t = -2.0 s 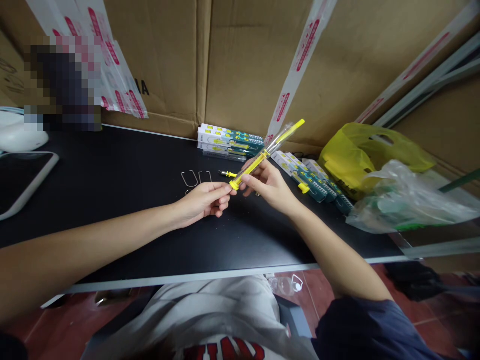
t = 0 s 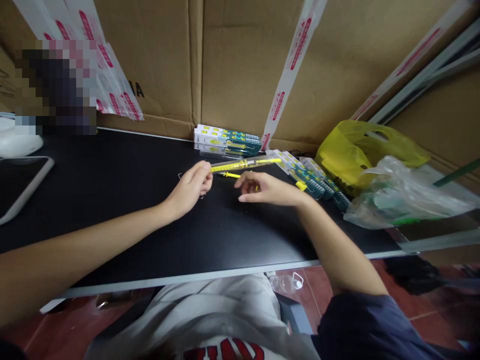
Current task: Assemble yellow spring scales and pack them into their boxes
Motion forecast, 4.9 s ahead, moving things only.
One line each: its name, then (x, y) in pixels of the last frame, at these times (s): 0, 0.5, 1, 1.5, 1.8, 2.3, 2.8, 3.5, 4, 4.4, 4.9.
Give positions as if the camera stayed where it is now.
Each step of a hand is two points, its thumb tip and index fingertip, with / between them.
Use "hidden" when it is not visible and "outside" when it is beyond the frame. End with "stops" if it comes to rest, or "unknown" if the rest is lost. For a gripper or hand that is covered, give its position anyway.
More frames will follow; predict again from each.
yellow spring scale with clear tube: (241, 164) (226, 157) (227, 160) (227, 160) stops
yellow threaded sleeve cap: (301, 185) (294, 187) (289, 189) (289, 188) (289, 188) (289, 188) hidden hidden (292, 185) (280, 183) hidden
small yellow adjusting nut: (288, 197) (288, 197) (288, 197) (288, 197) (288, 197) (288, 197) (288, 197) (288, 197) (288, 198) (279, 194) (266, 190)
cluster of small yellow fittings: (260, 178) (260, 178) (260, 178) (260, 178) (260, 178) (260, 178) (260, 178) (260, 178) (260, 178) (260, 178) (238, 175)
left hand: (212, 164)/(209, 180) (196, 153)/(192, 167) (197, 157)/(193, 169) (194, 157)/(192, 168) (190, 155)/(189, 167) (191, 156)/(188, 168) (193, 158)/(189, 169) stops
right hand: (241, 200)/(239, 192) (282, 193)/(282, 188) (285, 198)/(282, 194) (268, 186)/(268, 182) (260, 171)/(268, 166) (258, 173)/(266, 167) (254, 174)/(260, 170) (256, 173)/(264, 166) (281, 186)/(285, 179) (269, 190)/(272, 175) (228, 177)/(230, 168)

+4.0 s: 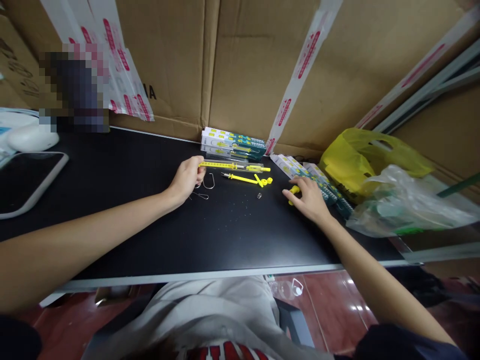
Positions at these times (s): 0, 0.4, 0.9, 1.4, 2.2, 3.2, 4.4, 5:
yellow threaded sleeve cap: (295, 189) (283, 187) hidden hidden (271, 157) (269, 162) (262, 161) (264, 163)
small yellow adjusting nut: (291, 202) (283, 199) (271, 194) (256, 187) stops
yellow rod with metal tip: (242, 179) (242, 179) (232, 176) (237, 179) stops
cluster of small yellow fittings: (265, 181) (265, 181) (244, 177) (248, 174) stops
right hand: (284, 190)/(288, 183) (272, 193)/(276, 178) (233, 180)/(235, 171) (261, 175)/(255, 171) (269, 164)/(271, 158) (271, 169)/(274, 159) (269, 166)/(268, 158) (267, 169)/(269, 160)

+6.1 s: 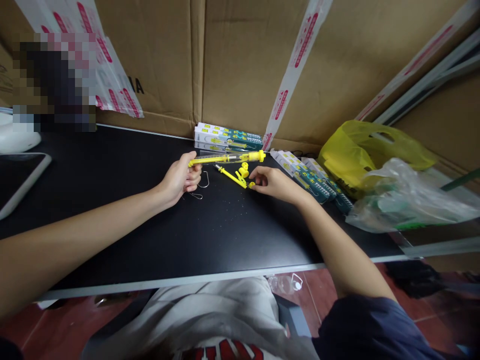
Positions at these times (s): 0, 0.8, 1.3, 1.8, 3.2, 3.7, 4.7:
small yellow adjusting nut: (251, 185) (270, 156) (267, 159) (266, 163) (267, 163) (268, 164) (267, 160)
right hand: (253, 188)/(250, 182) (267, 162)/(272, 155) (265, 165)/(270, 159) (267, 159)/(268, 156) (266, 160)/(269, 167) (271, 153)/(268, 173) (266, 160)/(269, 162)

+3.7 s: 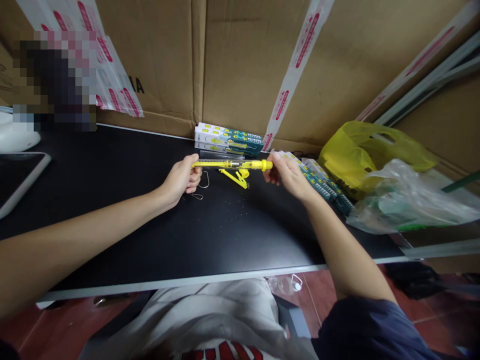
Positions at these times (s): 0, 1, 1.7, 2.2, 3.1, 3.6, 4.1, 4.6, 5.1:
left hand: (198, 157)/(195, 171) (196, 156)/(194, 170) (198, 157)/(195, 171) (197, 156)/(194, 169) (197, 156)/(195, 170) (198, 157)/(196, 172) (197, 153)/(194, 171) (199, 154)/(199, 171) (204, 152)/(204, 168)
right hand: (272, 153)/(269, 173) (267, 161)/(270, 163) (271, 154)/(270, 176) (267, 160)/(270, 166) (268, 158)/(269, 167) (270, 155)/(268, 178) (261, 169)/(260, 158) (259, 171)/(263, 159) (263, 168)/(266, 156)

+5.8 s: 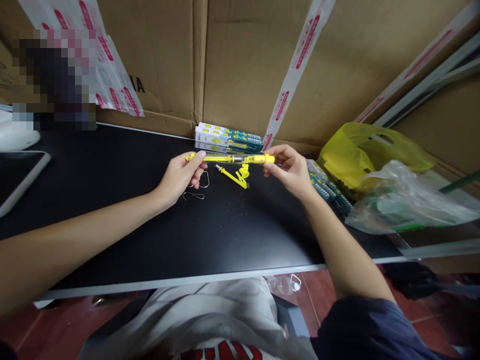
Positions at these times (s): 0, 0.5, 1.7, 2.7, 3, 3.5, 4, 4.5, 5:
left hand: (206, 152)/(205, 167) (204, 152)/(202, 154) (200, 149)/(184, 155) (198, 149)/(185, 154) (198, 148)/(184, 154) (201, 150)/(184, 151) (199, 151)/(179, 150) (198, 150)/(182, 153) (199, 150)/(182, 154)
right hand: (264, 166)/(267, 156) (261, 168)/(265, 158) (260, 168)/(271, 161) (261, 164)/(268, 164) (259, 172)/(266, 160) (256, 172)/(263, 161) stops

